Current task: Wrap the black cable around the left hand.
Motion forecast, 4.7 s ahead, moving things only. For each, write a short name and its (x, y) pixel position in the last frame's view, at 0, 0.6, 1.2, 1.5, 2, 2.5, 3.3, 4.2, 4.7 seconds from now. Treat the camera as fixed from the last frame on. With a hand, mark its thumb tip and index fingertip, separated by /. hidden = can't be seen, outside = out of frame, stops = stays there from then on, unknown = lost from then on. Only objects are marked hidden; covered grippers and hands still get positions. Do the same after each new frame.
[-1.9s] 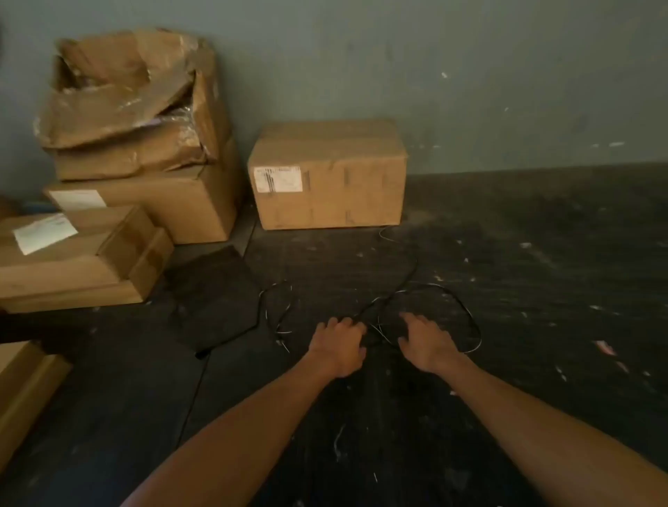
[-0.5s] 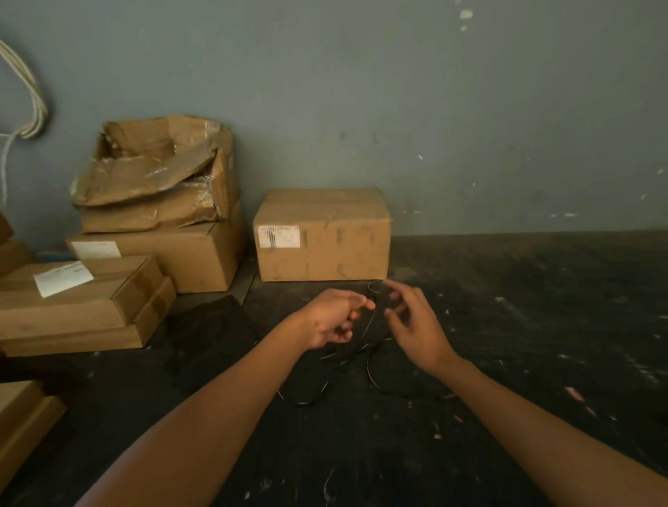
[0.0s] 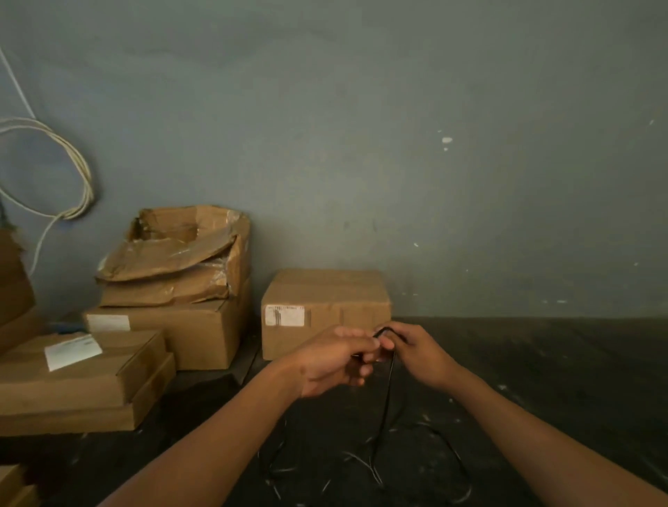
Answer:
black cable: (384, 402) (377, 415) (351, 425) (389, 411) (393, 377) (327, 309) (285, 332) (328, 342) (316, 298)
left hand: (379, 343)/(395, 348) (346, 248)/(364, 234) (322, 293)/(339, 281) (345, 325)/(366, 317) (356, 333)/(387, 321) (333, 258)/(366, 237) (292, 287)/(311, 271) (338, 321)/(372, 298) (322, 259)/(352, 237)
right hand: (380, 333)/(369, 343) (358, 333)/(349, 346) (330, 354)/(331, 365) (349, 310)/(354, 307) (365, 282)/(370, 281) (343, 340)/(333, 347) (297, 328)/(295, 338) (359, 288)/(351, 298) (307, 378)/(297, 385)

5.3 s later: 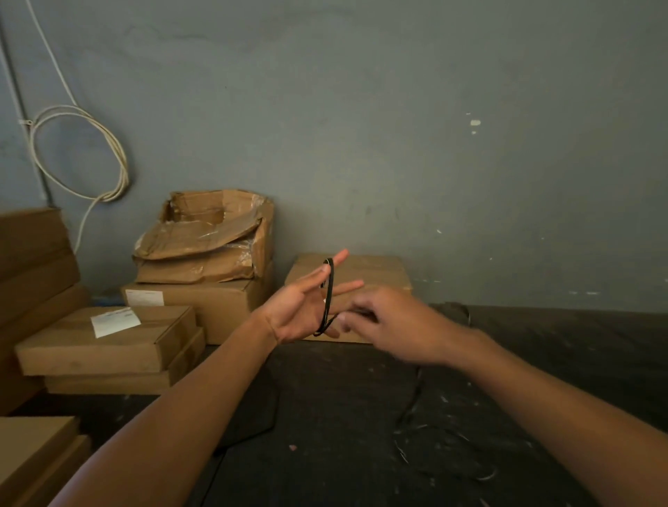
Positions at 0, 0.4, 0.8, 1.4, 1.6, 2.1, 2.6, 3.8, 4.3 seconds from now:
black cable: (327, 301) (345, 319) (343, 330) (359, 285) (347, 264) (301, 263) (329, 321) (349, 302) (342, 314)
left hand: (334, 268)/(352, 254) (356, 295)/(377, 286) (357, 305)/(388, 292) (370, 251)/(412, 231) (355, 229)/(387, 205) (298, 226)/(313, 210) (339, 298)/(360, 291) (361, 271)/(395, 257) (358, 285)/(383, 274)
right hand: (337, 316)/(339, 329) (368, 271)/(380, 264) (376, 257)/(379, 261) (339, 327)/(329, 308) (323, 341)/(327, 347) (315, 344)/(307, 353) (356, 273)/(363, 271) (327, 401)/(318, 401) (328, 380)/(343, 389)

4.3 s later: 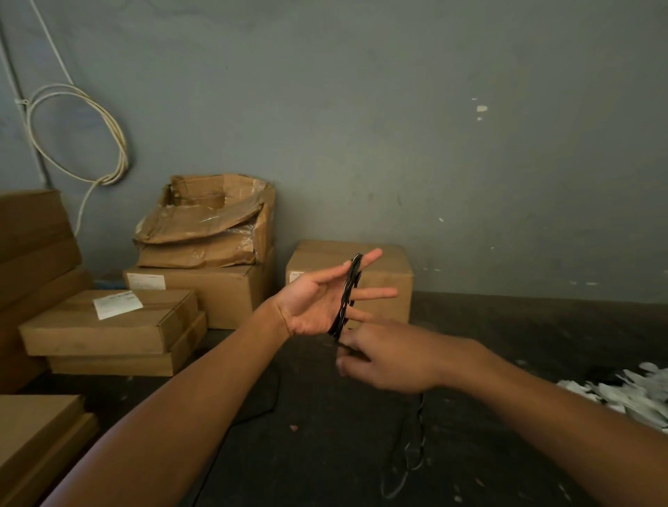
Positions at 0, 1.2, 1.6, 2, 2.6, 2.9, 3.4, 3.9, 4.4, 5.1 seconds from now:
black cable: (347, 296) (342, 300) (339, 288) (326, 281) (336, 290) (346, 319) (355, 336) (367, 306) (362, 253) (300, 273)
left hand: (362, 268)/(387, 258) (357, 274)/(386, 260) (345, 251)/(377, 246) (327, 245)/(353, 236) (334, 252)/(357, 245) (353, 286)/(376, 287) (370, 303)/(402, 303) (381, 268)/(426, 264) (368, 217)/(409, 205) (292, 240)/(315, 230)
right hand: (332, 360)/(346, 368) (361, 302)/(347, 313) (349, 341)/(333, 344) (318, 362)/(309, 367) (330, 356)/(334, 370) (363, 286)/(372, 286) (386, 264)/(389, 263) (383, 315)/(362, 310) (330, 372)/(319, 380) (338, 331)/(339, 346)

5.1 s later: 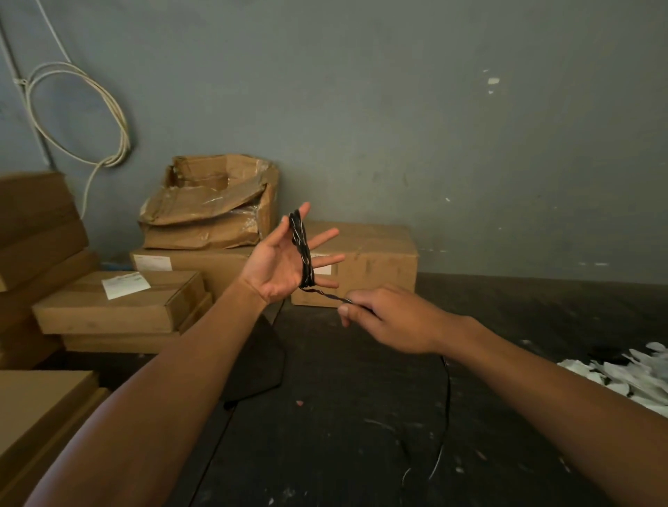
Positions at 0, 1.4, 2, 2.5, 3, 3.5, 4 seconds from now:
black cable: (303, 251) (355, 266) (322, 269) (337, 303) (358, 319) (355, 275) (346, 247)
left hand: (295, 218)/(318, 208) (361, 230)/(401, 219) (323, 235)/(349, 226) (341, 272)/(369, 270) (373, 286)/(410, 284) (368, 241)/(409, 233) (349, 211)/(381, 200)
right hand: (341, 308)/(343, 323) (360, 339)/(345, 342) (327, 336)/(325, 349) (365, 254)/(368, 255) (396, 246)/(396, 252) (373, 329)/(363, 331) (334, 347)/(320, 347)

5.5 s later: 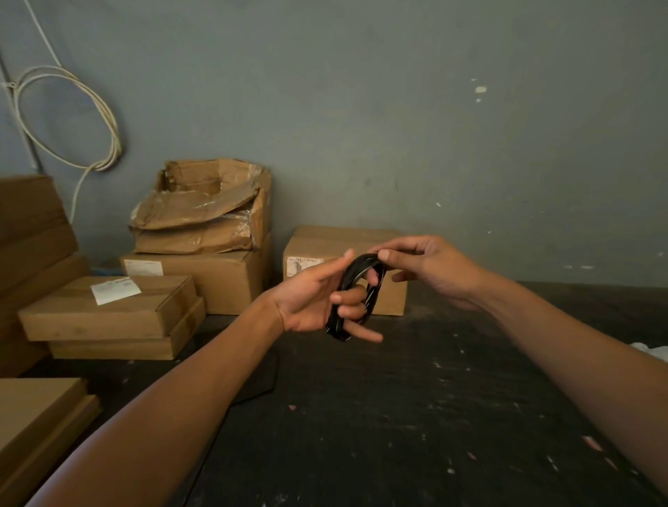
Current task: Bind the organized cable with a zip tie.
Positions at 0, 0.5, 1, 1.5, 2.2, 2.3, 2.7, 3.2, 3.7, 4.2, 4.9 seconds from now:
black cable: (355, 296) (357, 304) (382, 347) (401, 424) outside outside (380, 486) (378, 434) (384, 428) (371, 415) (378, 401)
black tie strap: hidden hidden hidden outside outside outside (407, 441) (393, 395) (396, 388) (376, 372) (387, 368)
left hand: (359, 260)/(380, 288) (351, 267)/(353, 284) (369, 317)/(373, 313) (389, 387)/(395, 382) (376, 463)/(385, 464) (379, 462)/(388, 461) (389, 440)/(396, 439) (380, 387)/(388, 394) (385, 380)/(389, 385) (361, 367)/(368, 373) (373, 362)/(377, 365)
right hand: (379, 255)/(367, 252) (371, 271)/(360, 252) (381, 315)/(368, 297) (404, 387)/(396, 369) outside outside (406, 463)/(409, 434) (391, 408)/(391, 385) (399, 388)/(394, 382) (395, 380)/(389, 378) (390, 379)/(390, 375)

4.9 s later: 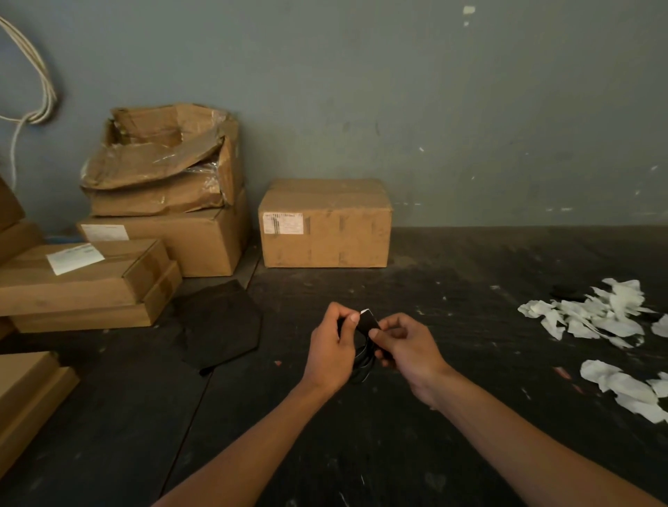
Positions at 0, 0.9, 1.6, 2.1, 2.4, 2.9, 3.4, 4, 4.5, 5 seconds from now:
black cable: (360, 353) (364, 334) (371, 338) (370, 348) (367, 352) (361, 350) (366, 346) (366, 356) (372, 326) (374, 321)
black tie strap: (367, 321) (360, 335) (369, 321) (362, 324) (358, 323) (358, 329) (364, 329) (368, 329) (400, 302) (405, 331)
left hand: (354, 315)/(358, 318) (343, 303)/(350, 300) (359, 322)/(366, 319) (355, 324)/(354, 317) (356, 326)/(363, 333) (354, 331)/(358, 331) (357, 332)/(362, 333) (361, 328)/(364, 330) (361, 340)/(361, 329) (352, 304)/(349, 297)
right hand: (373, 331)/(373, 327) (364, 349)/(358, 349) (363, 337)/(358, 335) (365, 343)/(359, 338) (366, 343)/(359, 339) (367, 333)/(364, 323) (372, 329)/(371, 324) (374, 324)/(370, 319) (405, 302)/(404, 294) (407, 336)/(405, 328)

